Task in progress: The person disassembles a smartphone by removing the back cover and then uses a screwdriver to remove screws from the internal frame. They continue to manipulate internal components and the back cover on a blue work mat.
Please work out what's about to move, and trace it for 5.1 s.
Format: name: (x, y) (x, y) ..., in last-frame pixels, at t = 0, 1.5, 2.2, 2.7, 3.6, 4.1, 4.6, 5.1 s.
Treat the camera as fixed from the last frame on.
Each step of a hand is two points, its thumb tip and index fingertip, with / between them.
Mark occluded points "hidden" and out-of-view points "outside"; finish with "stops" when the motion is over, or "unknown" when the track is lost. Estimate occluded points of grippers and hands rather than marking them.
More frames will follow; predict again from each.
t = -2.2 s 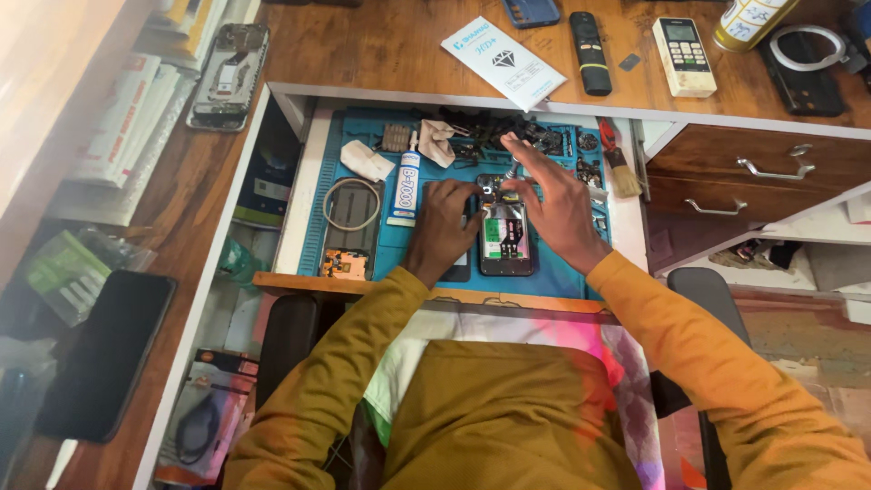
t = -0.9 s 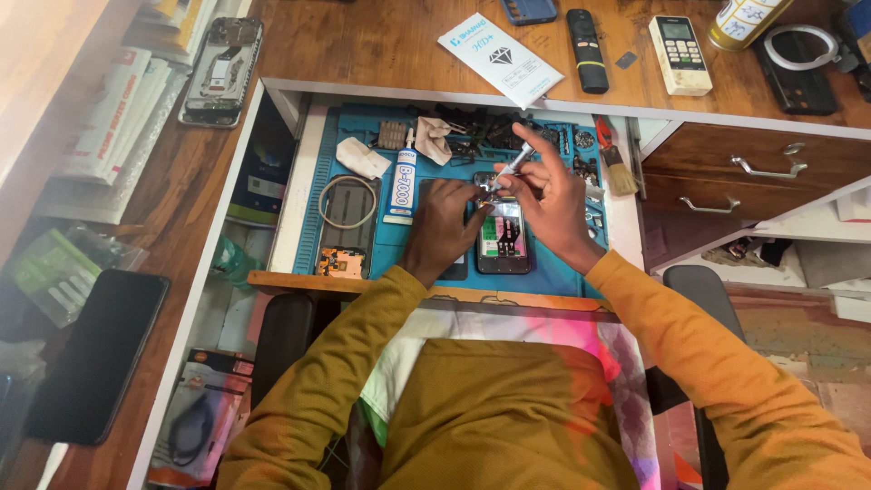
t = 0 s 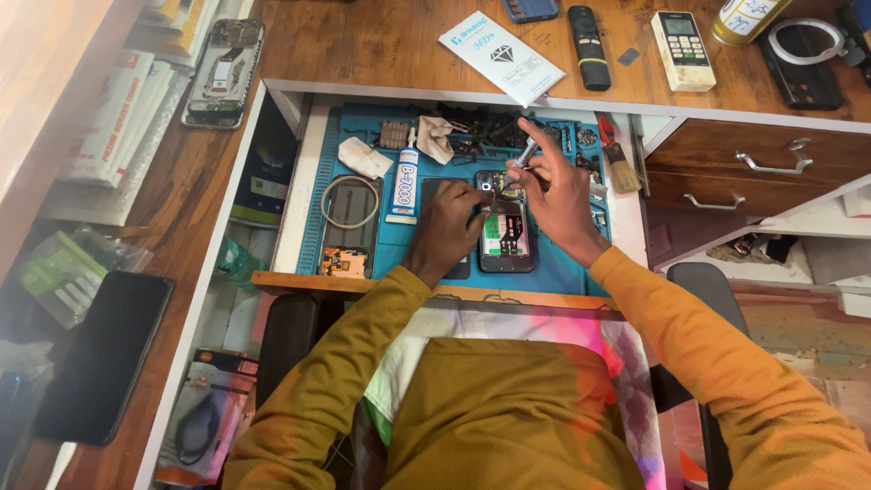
right hand: (511, 171)/(523, 119) (526, 174)/(503, 137) (517, 175)/(508, 134) (534, 173)/(509, 134) (516, 169)/(520, 123) (525, 172)/(505, 137) (529, 170)/(514, 132) (522, 169)/(511, 132)

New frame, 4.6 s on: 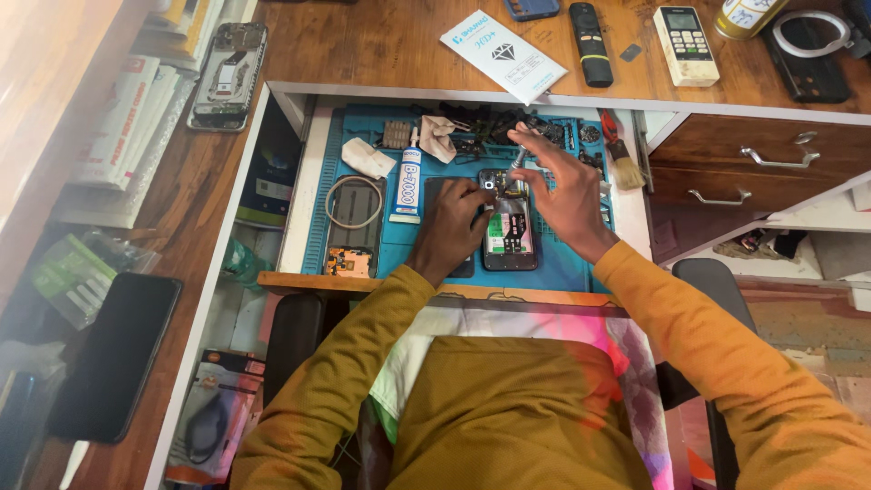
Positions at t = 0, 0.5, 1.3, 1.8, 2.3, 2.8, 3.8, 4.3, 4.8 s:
silver precision screwdriver: (517, 162) (513, 167) (523, 159) (523, 158) (522, 158) (523, 157) (496, 168) (492, 173) (487, 176)
left hand: (489, 216)/(490, 202) (488, 216)/(487, 199) (490, 215)/(484, 197) (488, 216)/(484, 197) (488, 216)/(485, 198) (487, 215)/(479, 191) (484, 214)/(478, 191) (484, 214)/(476, 189) (484, 213)/(476, 180)
right hand: (528, 168)/(513, 131) (521, 168)/(509, 131) (516, 169)/(524, 119) (518, 167)/(529, 118) (515, 169)/(525, 120) (515, 167)/(529, 116) (493, 180)/(490, 135) (483, 174)/(484, 143) (478, 182)/(477, 150)

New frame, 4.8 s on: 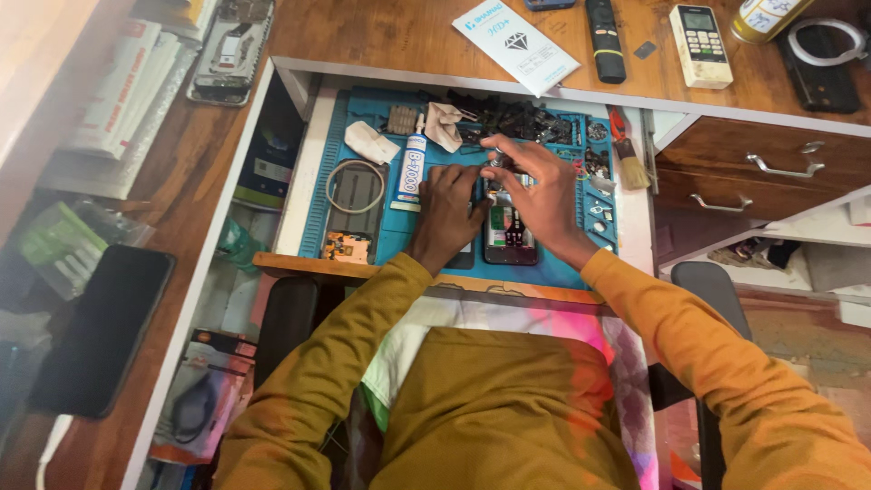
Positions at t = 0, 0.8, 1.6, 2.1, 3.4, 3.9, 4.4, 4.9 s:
silver precision screwdriver: (495, 165) (500, 166) (505, 156) (506, 152) (498, 159) (502, 153) (501, 160) (508, 151)
left hand: (488, 203)/(481, 168) (488, 203)/(482, 172) (436, 156)/(442, 146) (460, 174)/(463, 163) (462, 180)/(465, 171) (453, 176)/(456, 165) (458, 177)/(458, 170) (460, 182)/(463, 174)
right hand: (486, 170)/(488, 137) (517, 166)/(498, 128) (520, 164)/(502, 127) (520, 165)/(506, 125) (526, 165)/(498, 124) (518, 162)/(501, 121) (524, 167)/(493, 128) (523, 161)/(508, 120)

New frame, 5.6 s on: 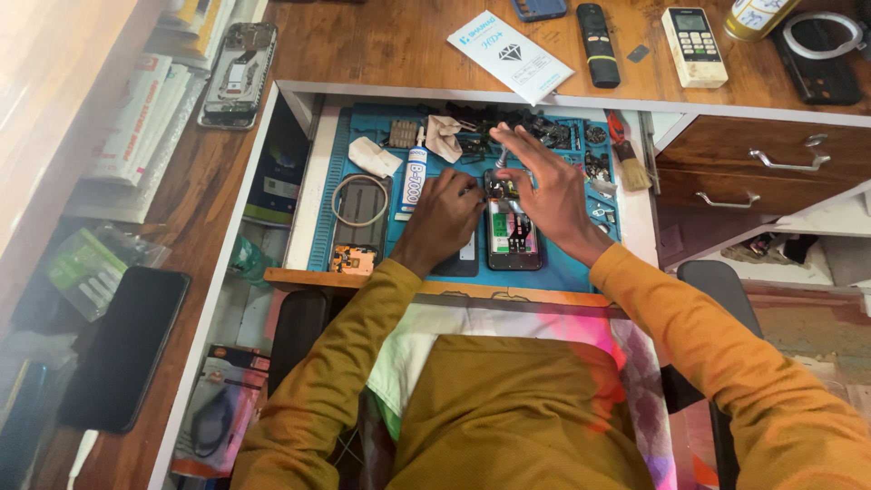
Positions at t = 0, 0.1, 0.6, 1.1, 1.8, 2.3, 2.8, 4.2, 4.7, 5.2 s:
silver precision screwdriver: (501, 161) (497, 168) (507, 160) (530, 147) (528, 148) (523, 147) (521, 147) (509, 148) (509, 150) (507, 157)
left hand: (482, 209)/(482, 195) (482, 210)/(485, 195) (491, 213)/(486, 194) (491, 195)/(490, 186) (484, 196)/(487, 195) (481, 197)/(483, 196) (483, 196)/(485, 190) (459, 220)/(453, 213) (462, 204)/(459, 200) (465, 194)/(464, 190)
right hand: (514, 170)/(496, 130) (517, 170)/(494, 132) (499, 172)/(504, 124) (523, 157)/(537, 106) (522, 156)/(535, 107) (516, 157)/(525, 110) (513, 159)/(519, 112) (502, 156)/(500, 118) (497, 159)/(501, 122) (513, 154)/(499, 127)

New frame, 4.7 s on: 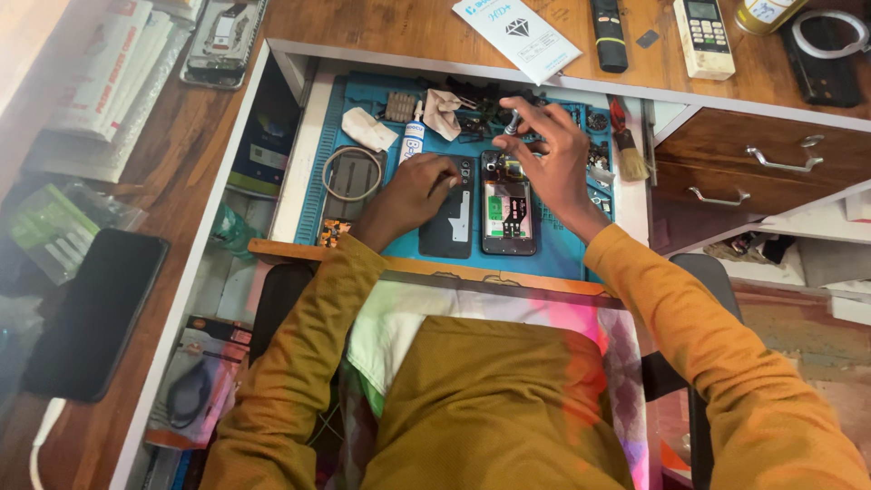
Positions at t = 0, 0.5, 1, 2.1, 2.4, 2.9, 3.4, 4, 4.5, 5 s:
right hand: (497, 137)/(505, 96) (514, 133)/(502, 102) (492, 134)/(498, 103) (507, 129)/(510, 93) (513, 130)/(511, 93) (538, 133)/(519, 92) (517, 130)/(517, 90) (522, 135)/(514, 95) (535, 136)/(515, 91) (524, 138)/(512, 96)

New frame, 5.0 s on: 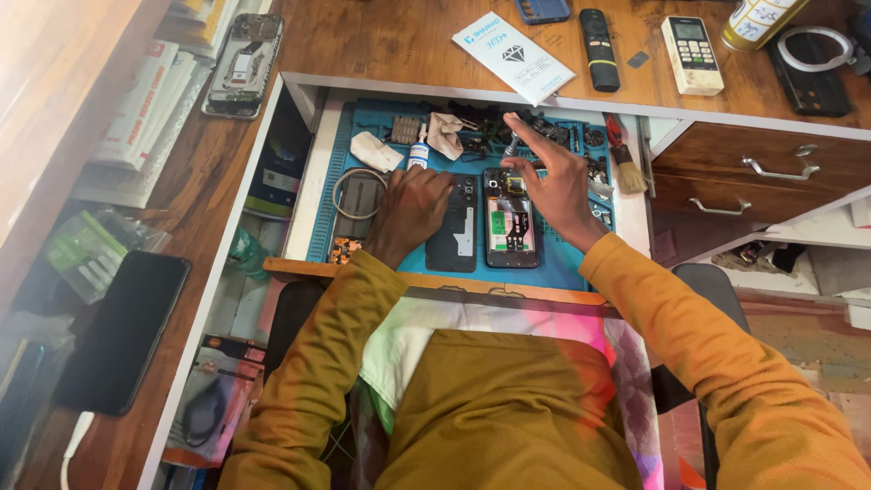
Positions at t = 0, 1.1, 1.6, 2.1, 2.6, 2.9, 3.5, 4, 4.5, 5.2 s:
silver precision screwdriver: (512, 147) (511, 152) (515, 146) (511, 151) (517, 146) (513, 143) (531, 137) stops
left hand: (450, 190)/(448, 184) (450, 191)/(450, 184) (451, 192)/(450, 186) (451, 191)/(450, 185) (451, 192)/(450, 187) (452, 192)/(451, 186) (483, 191)/(482, 183) (499, 183)/(493, 176) (494, 179)/(487, 161) (499, 181)/(496, 169)
right hand: (522, 155)/(508, 116) (529, 151)/(513, 114) (525, 151)/(513, 115) (535, 156)/(512, 115) (519, 150)/(513, 117) (515, 151)/(512, 112) (525, 141)/(543, 100) (524, 141)/(539, 97) stops

